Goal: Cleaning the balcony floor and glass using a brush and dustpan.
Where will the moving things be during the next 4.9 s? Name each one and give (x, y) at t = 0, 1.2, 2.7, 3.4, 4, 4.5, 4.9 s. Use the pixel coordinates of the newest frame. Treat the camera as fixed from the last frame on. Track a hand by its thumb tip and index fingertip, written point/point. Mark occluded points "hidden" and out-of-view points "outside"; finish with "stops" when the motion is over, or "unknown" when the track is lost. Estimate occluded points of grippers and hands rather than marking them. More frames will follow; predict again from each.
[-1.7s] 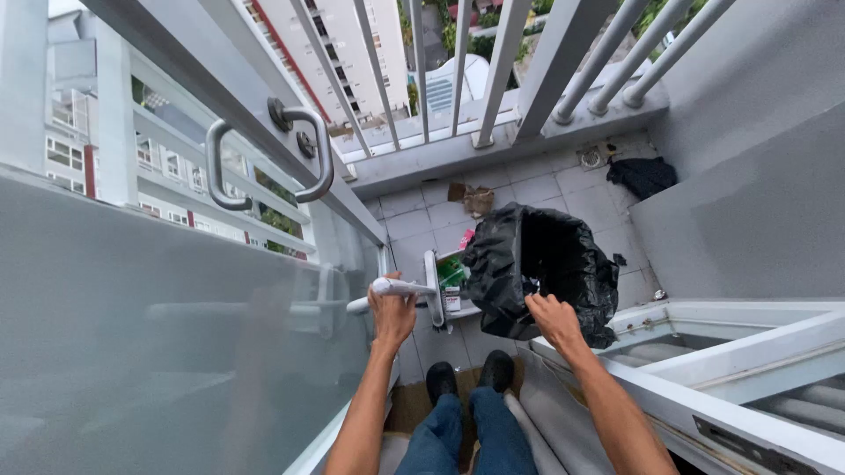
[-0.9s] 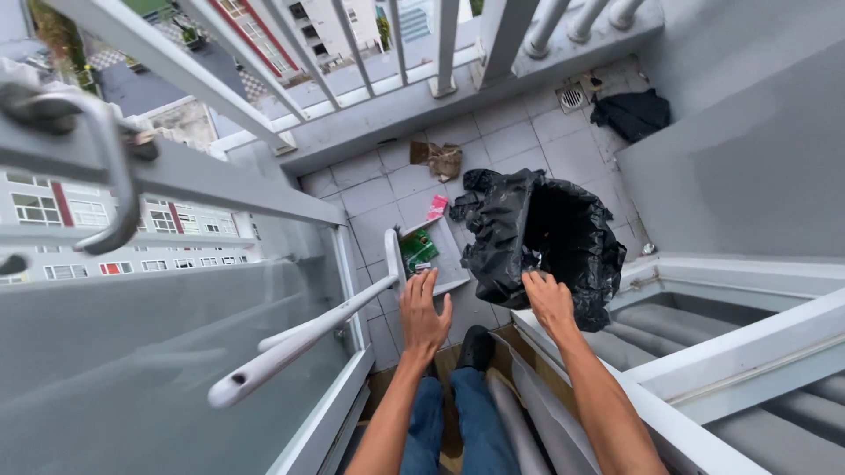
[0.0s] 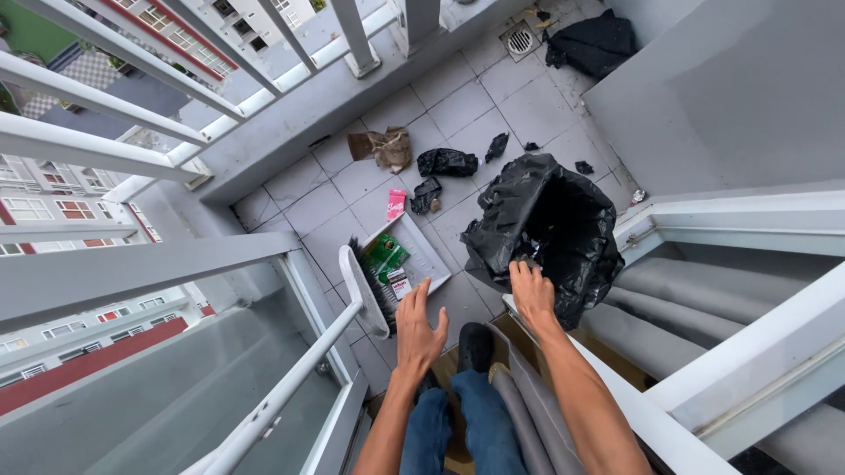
trash bin with black liner: (544, 237) (548, 196) outside outside outside outside outside
left hand: (441, 312)/(425, 278) (465, 257)/(454, 225) (567, 20)/(552, 8) outside (561, 30)/(544, 14) (554, 32)/(536, 19) (558, 20)/(540, 6)
right hand: (519, 277)/(518, 272) (516, 238)/(514, 228) (590, 17)/(588, 1) (575, 9)/outside (576, 31)/(600, 48) (566, 40)/(569, 48) (580, 20)/(581, 28)

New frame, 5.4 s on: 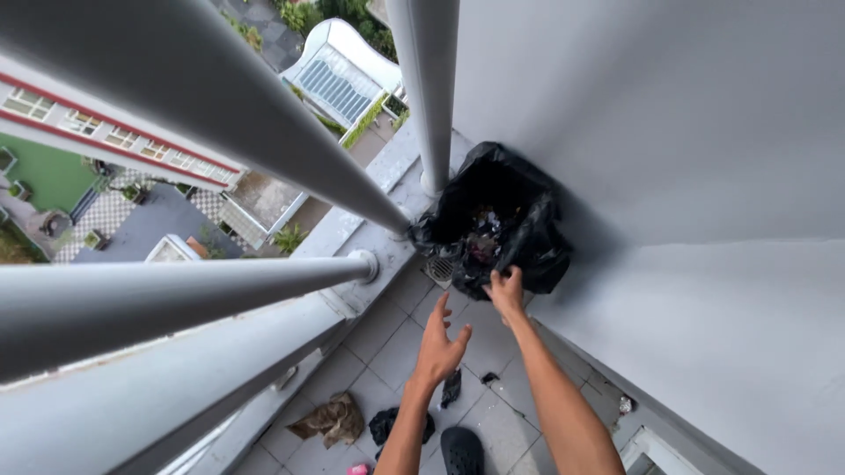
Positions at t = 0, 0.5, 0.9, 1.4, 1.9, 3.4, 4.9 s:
left hand: (468, 327)/(443, 292) (470, 330)/(445, 294) (461, 378)/(431, 334) outside outside unknown
right hand: (493, 271)/(503, 265) (491, 315)/(503, 294) (492, 369)/(501, 343) outside/(532, 453) outside outside outside

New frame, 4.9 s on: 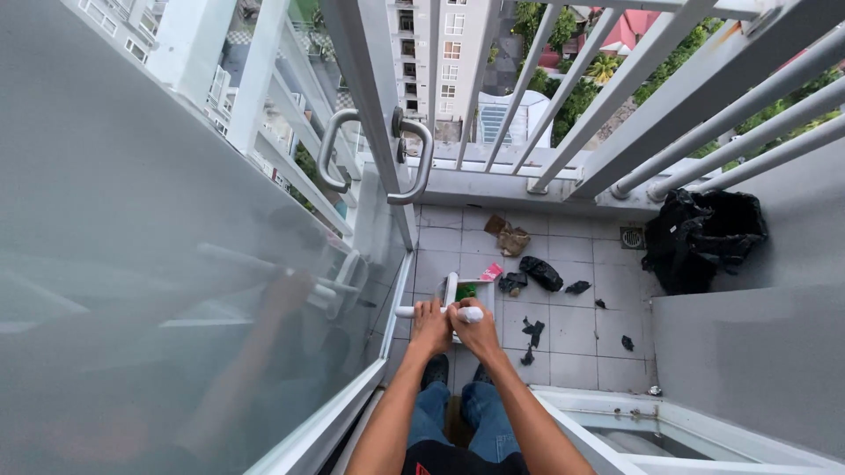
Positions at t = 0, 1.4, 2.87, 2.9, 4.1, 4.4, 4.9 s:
white long-handled broom: (457, 310) (469, 300) (494, 310) (496, 311) (505, 320) (510, 322) (558, 319)
white long-handled dustpan: (469, 298) (475, 297) (482, 308) (483, 309) (484, 313) (483, 313) (475, 313)
left hand: (446, 328)/(450, 311) (465, 309)/(468, 297) (459, 310)/(468, 297) (457, 310)/(466, 297) (457, 312)/(458, 296) (455, 312)/(456, 296) (450, 309)/(457, 294)
right hand: (450, 307)/(459, 303) (465, 305)/(465, 307) (497, 310)/(497, 311) (501, 311)/(499, 312) (514, 323)/(515, 321) (527, 322)/(524, 322) (579, 321)/(575, 319)

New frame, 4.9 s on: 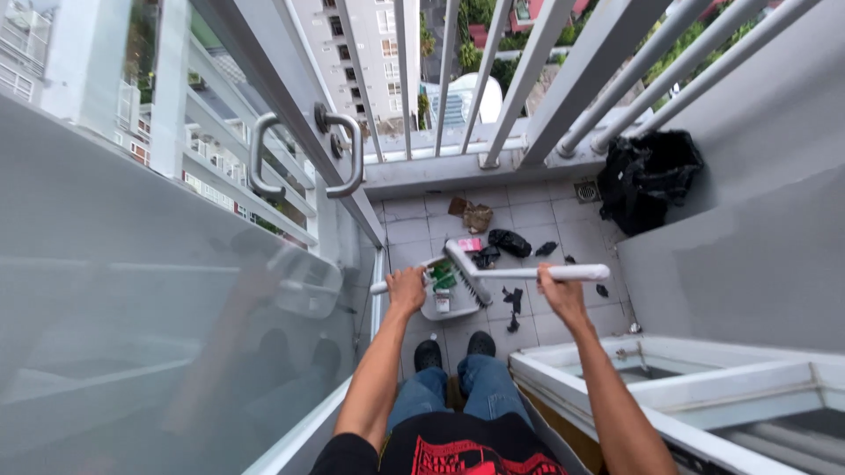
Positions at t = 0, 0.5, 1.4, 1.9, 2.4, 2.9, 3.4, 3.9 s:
white long-handled broom: (518, 273) (570, 271) (523, 278) (483, 210) (467, 182) (518, 172) (616, 216) (678, 267)
white long-handled dustpan: (446, 288) (438, 284) (427, 277) (418, 278) (414, 271) (424, 248) (476, 237) (536, 254)
left hand: (421, 289)/(425, 274) (417, 275)/(417, 265) (407, 275)/(401, 265) (402, 262)/(391, 256) (404, 252)/(394, 247) (425, 219)/(417, 210) (500, 199)/(495, 186) (606, 206)/(603, 195)
right hand: (540, 272)/(538, 271) (594, 258)/(593, 266) (549, 263)/(549, 266) (501, 203)/(503, 206) (477, 161)/(479, 169) (536, 137)/(537, 157) (653, 189)/(641, 220) (721, 257)/(696, 283)

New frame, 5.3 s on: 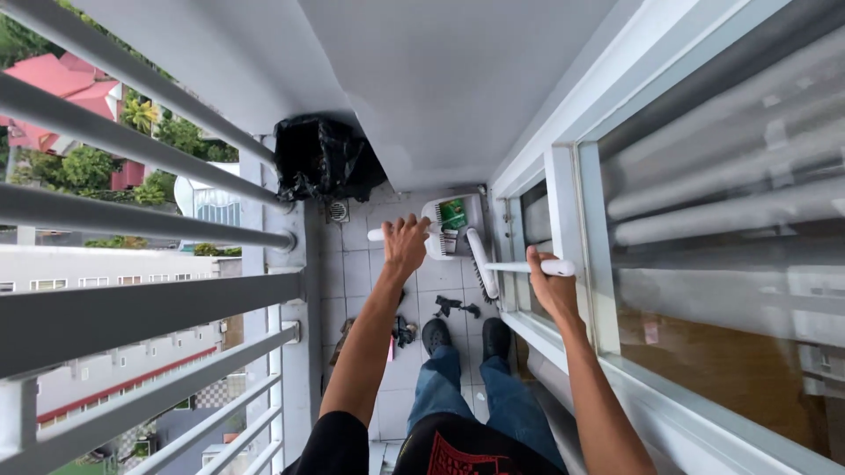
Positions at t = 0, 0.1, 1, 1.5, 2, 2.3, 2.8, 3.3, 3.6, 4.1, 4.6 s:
white long-handled broom: (512, 267) (512, 264) (461, 297) (406, 376) outside outside outside outside outside outside outside
left hand: (428, 235)/(429, 222) (426, 235)/(427, 222) (459, 320)/(437, 281) (434, 369)/(417, 350) outside/(364, 466) outside outside outside/(390, 470) (416, 474)/(409, 471) outside outside
right hand: (529, 250)/(531, 259) (530, 250)/(533, 260) (460, 283)/(472, 282) (395, 396)/(408, 380) outside outside outside outside outside outside outside

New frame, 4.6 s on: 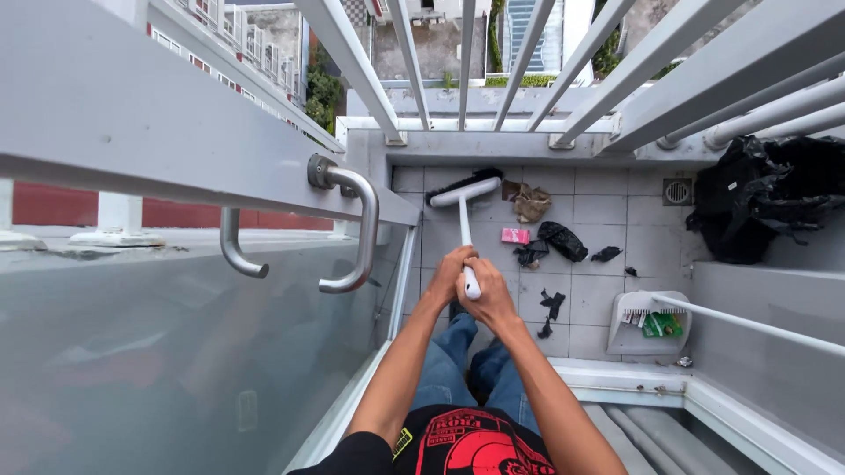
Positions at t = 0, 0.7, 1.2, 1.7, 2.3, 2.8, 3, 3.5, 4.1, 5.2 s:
white long-handled broom: (466, 235) (465, 253) (457, 256) (481, 291) (477, 298) (479, 296) (476, 282) (480, 294) (495, 300) (478, 307)
left hand: (474, 267)/(476, 257) (478, 289)/(483, 271) (456, 296)/(448, 258) (453, 332)/(441, 297) (425, 372)/(410, 336) (415, 374)/(407, 339) (420, 366)/(412, 333) (422, 369)/(416, 337) (447, 360)/(442, 330) (445, 362)/(442, 331)
right hand: (460, 280)/(467, 264) (489, 285)/(472, 286) (461, 280)/(456, 286) (495, 336)/(501, 323) (498, 340)/(512, 325) (504, 341)/(515, 339) (501, 328)/(510, 330) (502, 349)/(506, 325) (522, 349)/(526, 331) (503, 352)/(503, 339)

